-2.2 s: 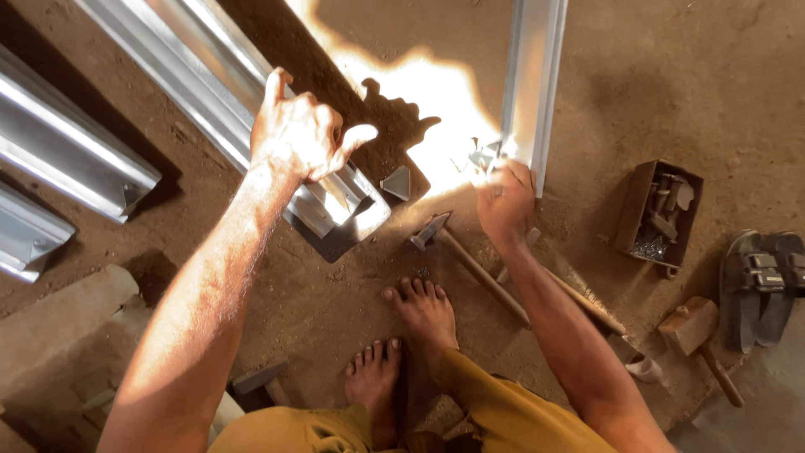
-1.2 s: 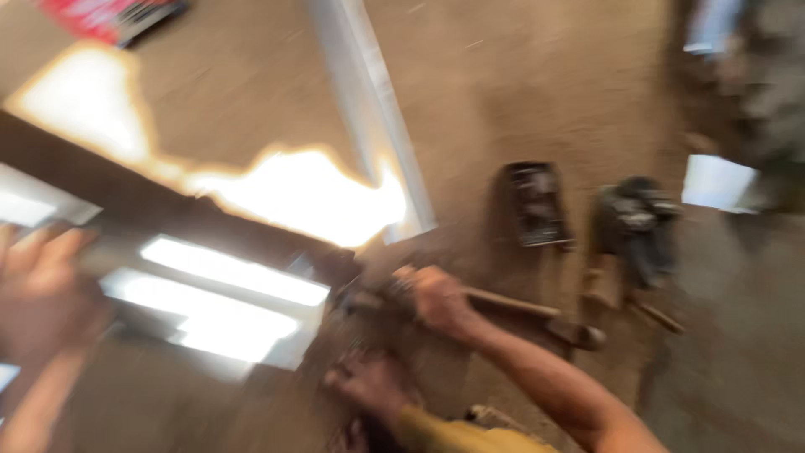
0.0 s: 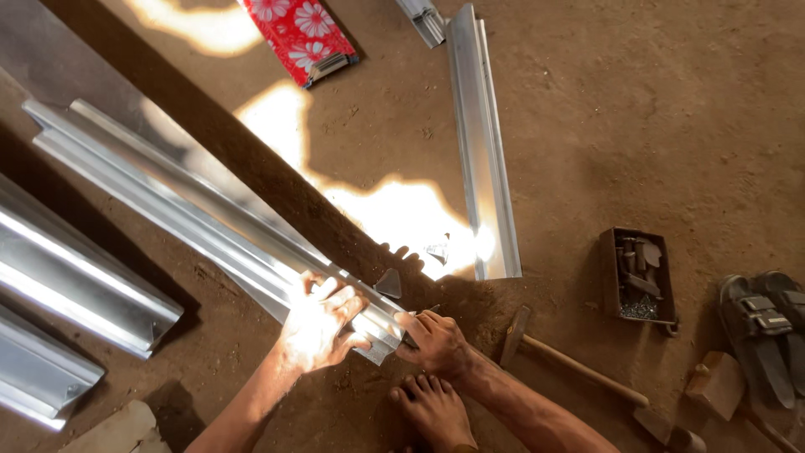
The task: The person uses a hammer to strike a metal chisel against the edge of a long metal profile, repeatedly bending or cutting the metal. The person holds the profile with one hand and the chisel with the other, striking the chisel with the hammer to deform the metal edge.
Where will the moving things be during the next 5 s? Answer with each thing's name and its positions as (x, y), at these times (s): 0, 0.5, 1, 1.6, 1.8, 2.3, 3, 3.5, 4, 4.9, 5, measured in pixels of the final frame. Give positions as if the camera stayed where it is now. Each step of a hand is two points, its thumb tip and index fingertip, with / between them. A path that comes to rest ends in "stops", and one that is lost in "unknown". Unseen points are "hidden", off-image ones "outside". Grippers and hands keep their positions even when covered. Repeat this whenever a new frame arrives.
long folded metal profile: (220, 226) (200, 247) (258, 277) (268, 284) (272, 285) (291, 308) (300, 323) (302, 322) (292, 330) (258, 303) (230, 288)
small square-faced hammer: (462, 348) (462, 348) (462, 348) (442, 361) (414, 321) (445, 392) stops
small triangular metal piece: (405, 335) hidden hidden hidden hidden hidden (365, 370) (361, 367) (347, 371) (339, 371) (337, 374)
left hand: (367, 341)/(358, 300) (362, 368)/(360, 314) (360, 348)/(347, 336) (341, 329)/(340, 315) (343, 329)/(339, 313) (375, 379)/(368, 369) (375, 360)/(342, 336) (378, 363)/(343, 345) (364, 368)/(332, 348) (361, 364)/(326, 348) (364, 360)/(323, 348)
right hand: (395, 341)/(400, 319) (380, 379)/(402, 306) (443, 353)/(451, 317) (435, 330)/(454, 326) (416, 304)/(423, 305) (427, 401)/(425, 379) (417, 354)/(410, 342) (436, 360)/(430, 356) (393, 344)/(391, 339) (392, 339)/(387, 330) (392, 333)/(390, 328)

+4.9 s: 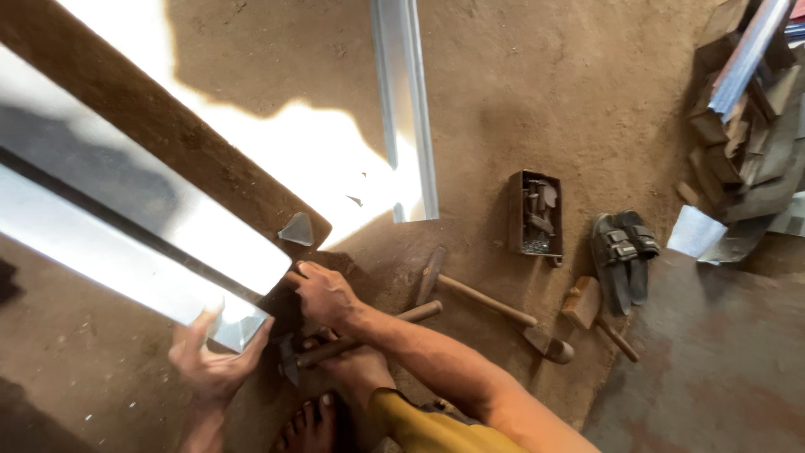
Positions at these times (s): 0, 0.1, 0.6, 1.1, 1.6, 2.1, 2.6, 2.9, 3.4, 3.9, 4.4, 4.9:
long folded metal profile: (113, 258) (60, 239) (128, 296) (142, 292) (165, 279) (169, 279) (163, 268) (160, 261) (164, 262) (229, 236) (252, 215) (269, 208)
long-headed cross-peen hammer: (475, 294) (475, 294) (475, 294) (475, 294) (429, 316) (356, 339) (351, 314) (412, 297) (418, 310) (446, 302) stops
small triangular metal piece: (241, 331) (239, 334) (223, 352) (230, 346) (244, 324) hidden hidden hidden hidden hidden hidden hidden
left hand: (268, 320)/(222, 307) (272, 315)/(217, 308) (253, 341)/(201, 316) (255, 333)/(206, 310) (262, 317)/(213, 296) (259, 316)/(218, 297) (262, 312)/(224, 299) (263, 305)/(213, 293) (259, 305)/(216, 285) (225, 294)/(216, 235) (238, 308)/(225, 278) (297, 381)/(282, 365)
right hand: (303, 288)/(296, 278) (303, 282)/(300, 276) (271, 319)/(262, 313) (434, 292)/(443, 263) (440, 333)/(444, 312) (350, 348)/(361, 330) (365, 337)/(377, 323) (365, 355)/(373, 333) (428, 325)/(430, 308) (362, 316)/(353, 311) (340, 304)/(340, 302) (282, 263)/(284, 233)

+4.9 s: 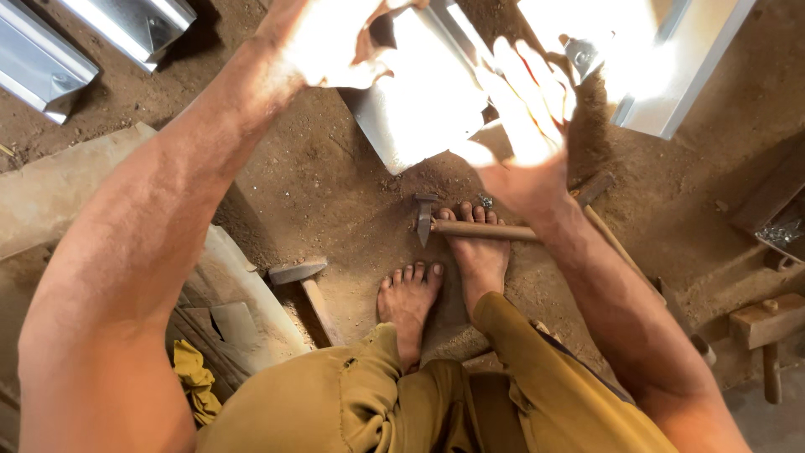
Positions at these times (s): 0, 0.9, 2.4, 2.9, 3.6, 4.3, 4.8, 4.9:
long folded metal profile: (459, 35) (451, 102) (435, 60) (436, 62) (431, 52) (431, 58) (439, 60) (431, 36)
long-headed cross-peen hammer: (610, 242) (610, 242) (570, 234) (538, 201) (537, 202) (567, 207) (679, 310) (557, 208)
left hand: (414, 236)/(404, 214) (440, 271)/(426, 255) (452, 148)/(482, 62) (450, 146)/(481, 59) (457, 134)/(482, 61) (444, 146)/(482, 67) (452, 140)/(483, 63) (455, 136)/(490, 62)
right hand: (472, 119)/(497, 80) (458, 119)/(453, 120) (560, 251)/(566, 252) (556, 244)/(573, 257) (552, 250)/(561, 267) (559, 243)/(570, 243) (537, 233)/(539, 215) (557, 238)/(563, 229)

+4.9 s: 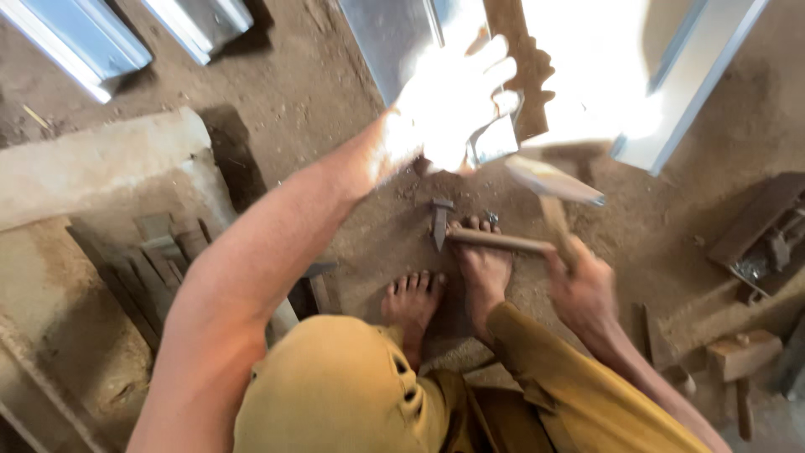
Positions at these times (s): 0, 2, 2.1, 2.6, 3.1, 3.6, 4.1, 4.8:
long folded metal profile: (465, 63) (415, 20) outside outside outside outside stops
long folded metal profile: (689, 86) (689, 86) (689, 86) (689, 86) (689, 86) (689, 86) outside outside
small square-faced hammer: (506, 242) (476, 227) (472, 225) (472, 220) (466, 219) (497, 236) stops
long-headed cross-peen hammer: (560, 226) (635, 256) stops
small triangular metal piece: (508, 107) (508, 107) (508, 107) (508, 107) (508, 107) (508, 107) (508, 107) (523, 128)
left hand: (474, 154)/(511, 91) outside outside outside outside outside (509, 189)/(556, 123) (417, 156)/(459, 106)
right hand: (557, 257)/(562, 249) (478, 239)/(478, 201) (461, 239)/(466, 201) (463, 225)/(467, 196) (452, 248)/(453, 206) (610, 172)/(640, 112) (508, 193)/(508, 168) (516, 148)/(522, 151)

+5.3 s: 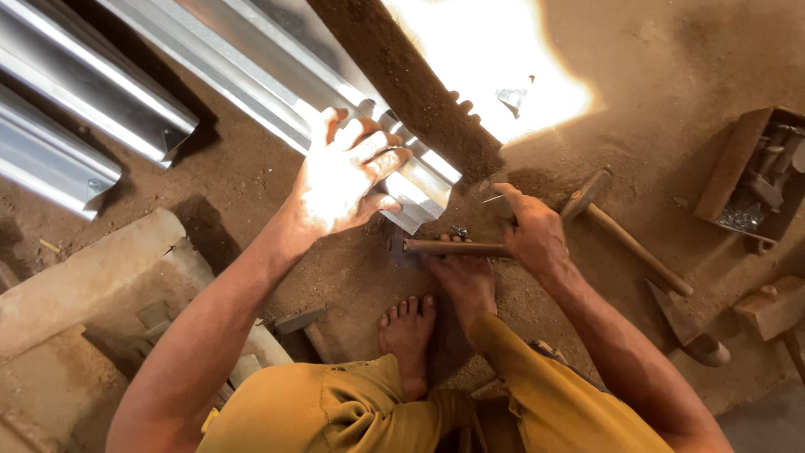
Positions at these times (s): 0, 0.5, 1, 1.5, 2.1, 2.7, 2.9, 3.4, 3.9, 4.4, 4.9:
long folded metal profile: (296, 94) (291, 106) (284, 104) (293, 114) (286, 124) (288, 129) (299, 155) (317, 169) (332, 179) (329, 181) (295, 195)
small square-faced hammer: (468, 248) (468, 248) (468, 248) (476, 251) (481, 210) (479, 201) (486, 268) (470, 258) stops
small triangular metal piece: (493, 198) (445, 204) hidden hidden hidden hidden hidden (379, 210) (398, 223) (396, 222) (361, 234)
left hand: (398, 208)/(405, 149) (407, 200)/(397, 159) (415, 227)/(395, 160) (379, 193)/(362, 192) (377, 177)/(368, 174) (391, 182)/(378, 165) (417, 227)/(419, 190) (412, 247)/(363, 197) (414, 226)/(385, 203) (416, 226)/(382, 197) (385, 234)/(344, 203)
right hand: (487, 212)/(490, 184) (440, 218)/(448, 187) (410, 262)/(463, 165) (459, 260)/(475, 239) (470, 170)/(495, 165) (472, 180)/(498, 185) (474, 280)/(477, 256) (395, 221)/(393, 222) (486, 227)/(473, 222) (452, 201)/(456, 199) (404, 202)/(399, 192)

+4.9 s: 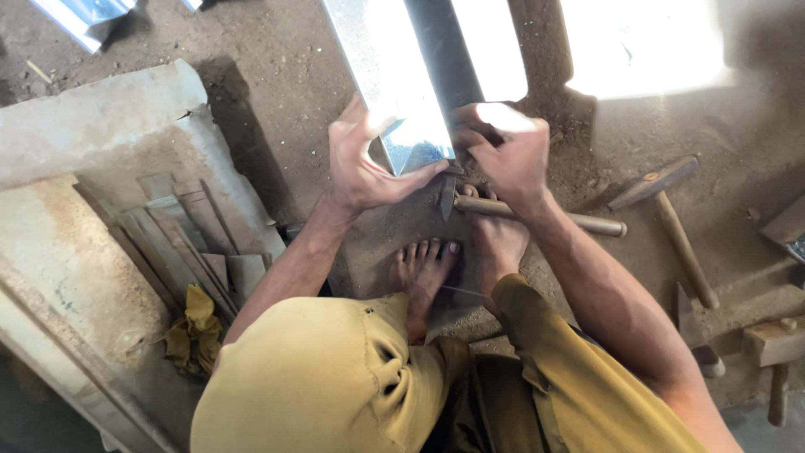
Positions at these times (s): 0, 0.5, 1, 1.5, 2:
long folded metal profile: (390, 76) (417, 74) (423, 69) (426, 60) (433, 64)
long-headed cross-peen hammer: (679, 235) (674, 229) (560, 225) (567, 213) (581, 215)
small triangular metal piece: (421, 155) (446, 142) hidden hidden hidden
left hand: (444, 162)/(412, 112) (460, 150)/(430, 97) (466, 142)/(441, 93) (467, 141)/(443, 92) (472, 141)/(451, 92)
right hand: (468, 131)/(466, 118) (664, 240)/(702, 231) (554, 238)/(568, 225) (566, 239)/(581, 219) (560, 223)/(578, 222)

